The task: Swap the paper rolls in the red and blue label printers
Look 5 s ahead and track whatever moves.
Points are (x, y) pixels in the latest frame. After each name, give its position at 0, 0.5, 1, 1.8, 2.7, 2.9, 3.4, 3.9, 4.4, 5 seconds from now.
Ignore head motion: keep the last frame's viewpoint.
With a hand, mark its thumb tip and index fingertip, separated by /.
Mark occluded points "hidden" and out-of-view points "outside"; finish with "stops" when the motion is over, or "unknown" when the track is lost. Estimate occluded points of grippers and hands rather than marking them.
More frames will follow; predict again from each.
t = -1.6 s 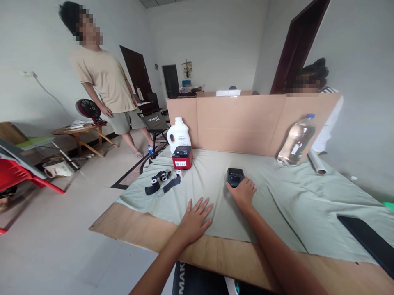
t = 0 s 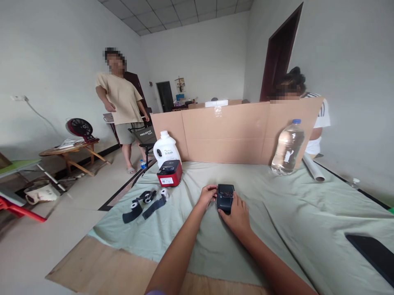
dark blue label printer: (225, 197) (226, 197) (225, 198) (226, 198) (228, 197) (228, 197) (230, 196) (229, 191) (226, 189) (226, 189)
left hand: (218, 190)/(218, 187) (219, 191)/(218, 187) (220, 190)/(217, 188) (220, 190)/(217, 188) (216, 193)/(220, 191) (215, 193)/(220, 189) (221, 187)/(220, 179) (221, 189)/(221, 180) (222, 189)/(223, 182) (221, 189)/(226, 188)

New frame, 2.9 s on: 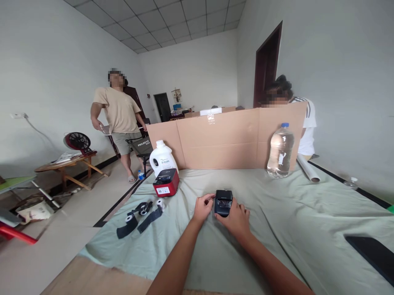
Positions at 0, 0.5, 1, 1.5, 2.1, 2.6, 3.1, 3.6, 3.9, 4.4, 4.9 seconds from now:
dark blue label printer: (223, 203) (225, 202) (224, 195) (218, 192) (218, 191) (222, 197) (224, 200) (222, 200) (221, 199) (221, 198) (213, 192)
black paper roll with white core: (160, 205) (160, 205) (160, 205) (160, 205) (160, 205) (160, 205) (160, 205) (160, 205) (158, 209) (160, 196) (227, 203)
left hand: (212, 200)/(216, 196) (216, 194)/(216, 185) (217, 196)/(217, 187) (218, 196)/(219, 188) (217, 196)/(223, 194) (223, 198)/(225, 197) (224, 196)/(227, 192) (169, 216)/(164, 216) (162, 214)/(156, 207) (164, 199)/(162, 191) (223, 212)/(224, 196)
right hand: (220, 212)/(231, 200) (220, 212)/(231, 200) (221, 212)/(231, 199) (222, 212)/(231, 199) (220, 213)/(230, 199) (218, 212)/(231, 199) (217, 213)/(231, 199) (217, 212)/(230, 199) (217, 212)/(230, 199) (218, 210)/(231, 197) (221, 206)/(218, 201)

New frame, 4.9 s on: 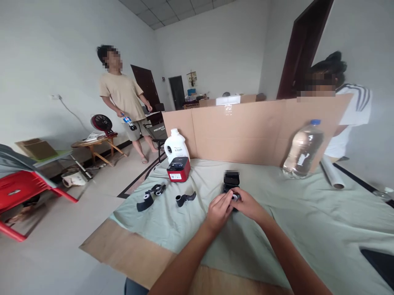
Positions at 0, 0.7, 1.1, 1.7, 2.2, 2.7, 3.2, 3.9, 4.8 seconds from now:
dark blue label printer: (231, 184) (231, 184) (231, 184) (231, 184) (231, 184) (231, 184) (226, 193) (221, 195) (219, 200)
black paper roll with white core: (235, 197) (225, 191) (217, 197) (216, 197) (229, 191) (230, 190) (230, 191) hidden hidden
left hand: (231, 204)/(234, 191) (219, 200)/(215, 186) (222, 202)/(211, 185) (221, 202)/(214, 190) (230, 209)/(224, 193) (229, 208)/(226, 195) (231, 207)/(226, 196) (231, 211)/(234, 209) (229, 206)/(231, 202)
right hand: (230, 199)/(227, 193) (227, 189)/(223, 183) (215, 195)/(213, 189) (216, 199)/(215, 196) (234, 186)/(228, 181) (233, 187)/(228, 183) (234, 182)/(239, 173) (233, 189)/(231, 182) (233, 191)/(235, 184)

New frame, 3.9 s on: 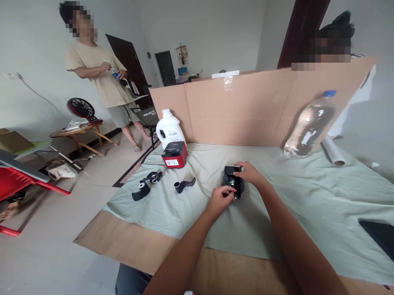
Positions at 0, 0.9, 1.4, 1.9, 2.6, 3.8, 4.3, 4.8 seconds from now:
left hand: (234, 194)/(237, 192) (233, 189)/(234, 185) (230, 172)/(225, 172) (229, 173)/(225, 172) (230, 173)/(226, 172) (229, 173)/(228, 174) (224, 183)/(228, 182) (231, 188)/(229, 168)

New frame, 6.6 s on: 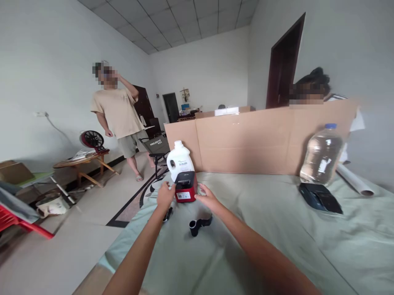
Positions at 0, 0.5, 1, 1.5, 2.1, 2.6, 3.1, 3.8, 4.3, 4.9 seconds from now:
red and black label printer: (185, 187) (191, 187) (250, 212) (249, 220) (248, 220) (248, 218) (250, 221) (251, 219) (246, 211) (244, 211)
dark blue label printer: (319, 198) (319, 198) (319, 198) (319, 198) (319, 198) (312, 194) (314, 195) (326, 199) stops
left hand: (174, 185)/(171, 185) (181, 186)/(184, 186) (243, 224)/(231, 204) (245, 231)/(235, 214) (245, 229)/(233, 214) (243, 229)/(232, 214) (243, 229)/(233, 214) (244, 227)/(234, 210) (240, 220)/(236, 212) (228, 213)/(226, 203)

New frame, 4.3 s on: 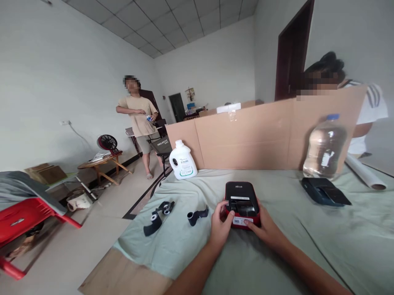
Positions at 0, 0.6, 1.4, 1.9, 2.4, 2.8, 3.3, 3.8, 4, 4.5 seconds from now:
nearly used-up black paper roll: (194, 217) (194, 217) (184, 206) (179, 206) (183, 209) stops
left hand: (232, 212)/(229, 204) (221, 205)/(221, 196) (180, 206)/(181, 203) (195, 199)/(197, 199) (221, 216)/(228, 202) (224, 220)/(232, 206) (226, 222)/(231, 205) (230, 220)/(226, 200) (228, 219)/(226, 202) (222, 220)/(228, 204)

